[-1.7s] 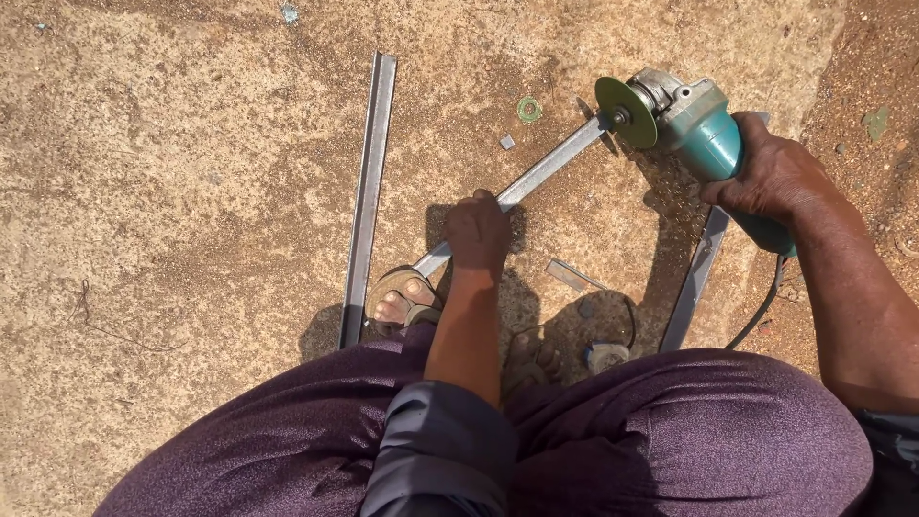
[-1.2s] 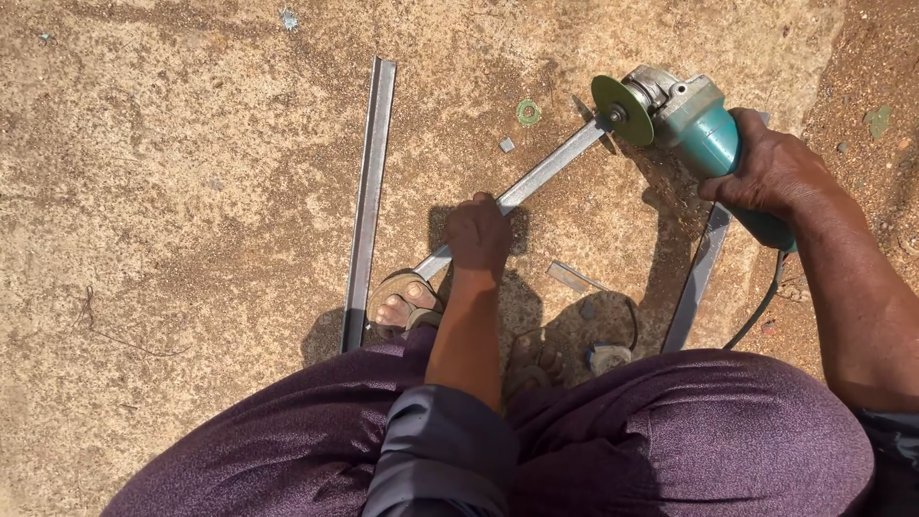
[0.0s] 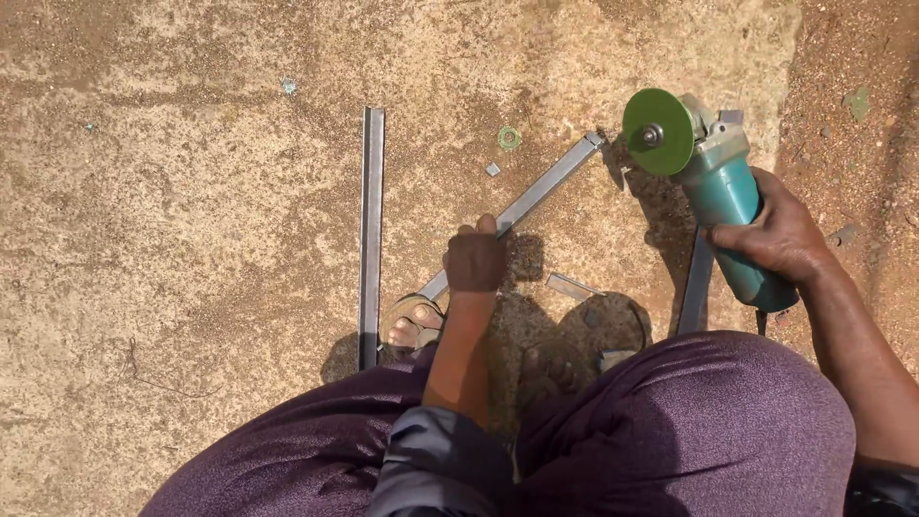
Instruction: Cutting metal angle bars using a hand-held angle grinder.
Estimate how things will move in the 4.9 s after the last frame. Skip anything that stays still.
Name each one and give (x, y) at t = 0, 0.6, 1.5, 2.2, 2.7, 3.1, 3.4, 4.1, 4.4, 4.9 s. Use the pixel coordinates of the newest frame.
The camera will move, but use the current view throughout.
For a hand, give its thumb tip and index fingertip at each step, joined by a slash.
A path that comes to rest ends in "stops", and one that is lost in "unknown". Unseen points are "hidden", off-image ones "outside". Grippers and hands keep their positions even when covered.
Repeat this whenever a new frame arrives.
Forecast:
teal angle grinder with green disc: (715, 190) (692, 182) (722, 215) (721, 247) (733, 238) (718, 241) (721, 243) (703, 238) (698, 240) (692, 235)
short notched steel angle bar: (505, 221) (508, 227) (506, 224) (422, 165) (470, 80) (485, 82) (482, 74) (487, 84) stops
left hand: (507, 234)/(489, 232) (508, 238)/(491, 235) (508, 241)/(489, 236) (452, 176)/(448, 156) (472, 114)/(489, 79) (491, 100)/(509, 70) (485, 111)/(509, 83) (473, 112)/(508, 81) stops
right hand: (711, 241)/(742, 171) (693, 236)/(719, 161) (705, 267)/(742, 206) (705, 296)/(743, 243) (724, 293)/(762, 225) (724, 302)/(748, 230) (725, 298)/(747, 230) (701, 290)/(725, 222) (700, 290)/(718, 221) (696, 287)/(707, 215)

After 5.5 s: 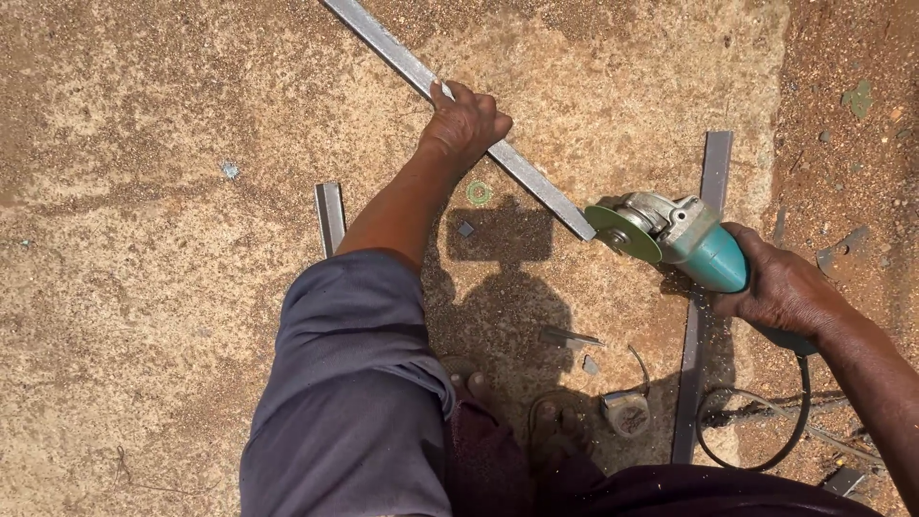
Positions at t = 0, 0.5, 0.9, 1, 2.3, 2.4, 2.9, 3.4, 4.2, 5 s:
short notched steel angle bar: (459, 115) (455, 110) (458, 103) (458, 101) (452, 111) (452, 112) (450, 106) (449, 105) (450, 108) (465, 81)
left hand: (459, 145)/(486, 110) (462, 144)/(488, 109) (459, 140)/(486, 101) (459, 139)/(486, 100) (459, 144)/(487, 108) (462, 145)/(485, 110) (468, 138)/(484, 108) (459, 142)/(491, 104) (496, 163)/(511, 128) (498, 145)/(524, 104)
right hand: (712, 316)/(722, 227) (704, 313)/(719, 226) (703, 306)/(718, 221) (703, 305)/(717, 220) (703, 307)/(711, 224) (704, 306)/(711, 224) (703, 307)/(712, 228) (716, 304)/(736, 227) (706, 301)/(714, 221) (705, 298)/(724, 216)

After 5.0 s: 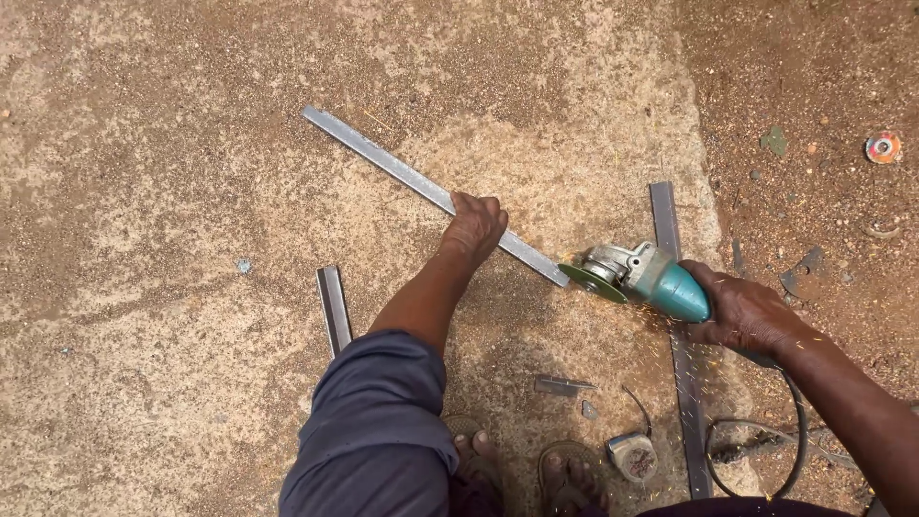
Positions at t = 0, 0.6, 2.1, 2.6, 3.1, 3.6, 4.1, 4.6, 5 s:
teal angle grinder with green disc: (669, 284) (658, 281) (630, 283) (656, 289) (675, 269) (667, 235) (674, 274) (832, 479) outside
short notched steel angle bar: (437, 194) (434, 200) (430, 214) (423, 209) (411, 214) (429, 206) stops
left hand: (471, 238)/(487, 203) (467, 245)/(487, 210) (472, 252)/(479, 226) (461, 251)/(480, 220) (475, 255)/(482, 233) (689, 342)/(701, 305) (672, 360)/(699, 316) (715, 479)/(793, 466) outside/(706, 441)
right hand: (683, 342)/(679, 265) (671, 337)/(669, 261) (660, 341)/(648, 267) (679, 343)/(677, 269) (680, 317)/(698, 263) (678, 263)/(672, 271) (671, 261)/(661, 262) (742, 366)/(711, 328) outside/(790, 393)

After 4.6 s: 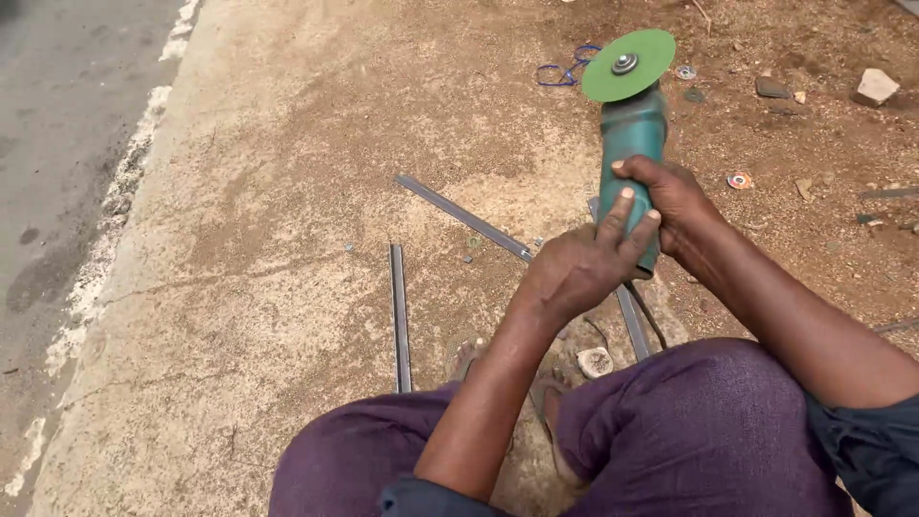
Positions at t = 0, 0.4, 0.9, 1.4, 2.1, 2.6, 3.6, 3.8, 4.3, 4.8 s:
teal angle grinder with green disc: (632, 144) (643, 114) (712, 193) (766, 281) (731, 267) stops
short notched steel angle bar: (467, 218) (467, 218) (467, 218) (467, 218) (446, 193) (478, 179) (504, 268) (501, 274) (499, 278) (495, 265)
left hand: (621, 254)/(657, 214) (677, 262)/(594, 190) (560, 276)/(557, 258) (467, 236)/(469, 218) (467, 212)/(473, 204) (465, 178)/(464, 174) (502, 272)/(499, 254) (501, 277)/(497, 257) (489, 275)/(492, 271) (486, 262)/(490, 257)
right hand: (621, 163)/(617, 172) (646, 148)/(620, 128) (692, 235)/(735, 189) (750, 315)/(780, 318) (717, 301)/(729, 306) (537, 254)/(536, 237) (622, 296)/(644, 289) (627, 295)/(645, 275) (621, 301)/(640, 288) (621, 294)/(634, 291)

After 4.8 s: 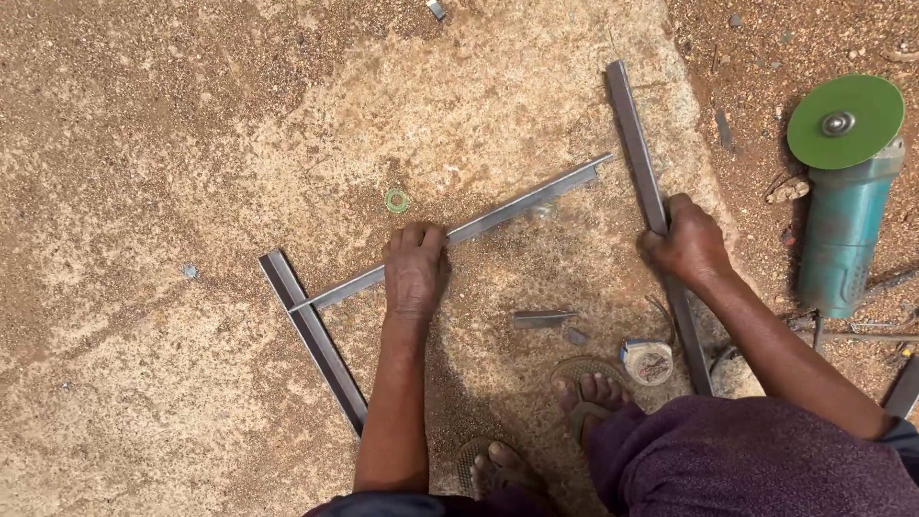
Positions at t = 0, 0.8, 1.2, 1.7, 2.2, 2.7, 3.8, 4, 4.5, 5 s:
short notched steel angle bar: (452, 237) (446, 229) (446, 228) (453, 213) (453, 213) (437, 218) (446, 237) stops
long steel angle bar: (656, 223) (628, 232) (623, 239) (620, 229) (618, 222) (622, 234) stops
blue and white tape measure: (646, 360) (646, 360) (646, 360) (646, 360) (646, 360) (618, 368) (649, 327) (667, 342) (642, 345) (696, 289)
left hand: (440, 247)/(443, 235) (435, 232)/(442, 226) (430, 232)/(439, 224) (321, 322)/(302, 334) (324, 336)/(321, 331) (372, 276)/(357, 264) (531, 307)/(530, 298) (583, 326)/(577, 322) (602, 332)/(589, 336) (493, 255)/(486, 256)
right hand: (642, 238)/(658, 222) (622, 232)/(647, 205) (625, 233)/(631, 225) (623, 228)/(629, 218) (615, 244)/(630, 200) (641, 395)/(612, 336) (635, 343)/(625, 307) (655, 318)/(635, 309) (619, 331)/(623, 313) (665, 288)/(671, 280)

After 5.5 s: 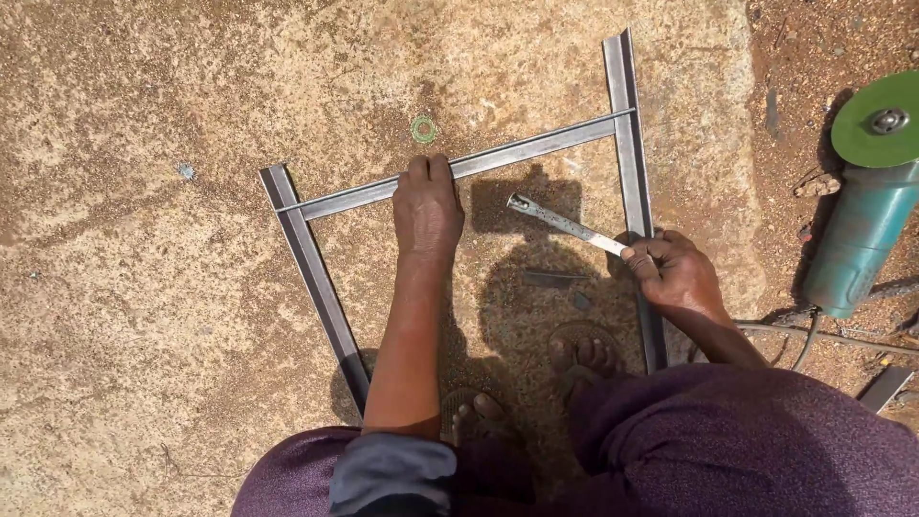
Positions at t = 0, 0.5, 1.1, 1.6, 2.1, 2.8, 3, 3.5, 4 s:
blue and white tape measure: (653, 266) (648, 235) (678, 140) (684, 110) (684, 115) (628, 218) (613, 247) stops
left hand: (443, 187)/(438, 158) (527, 207)/(523, 205) (257, 201)/(251, 199) (262, 209)/(259, 209) (268, 207)/(265, 207) (437, 130)/(438, 133) (469, 109)/(471, 111) (865, 107)/(848, 96) (430, 52)/(413, 48)
right hand: (627, 255)/(634, 252) (624, 229)/(633, 223) (658, 141)/(659, 136) (652, 117)/(661, 110) (651, 123)/(656, 116) (577, 275)/(584, 232) (671, 331)/(666, 280) (761, 512)/(774, 498) outside

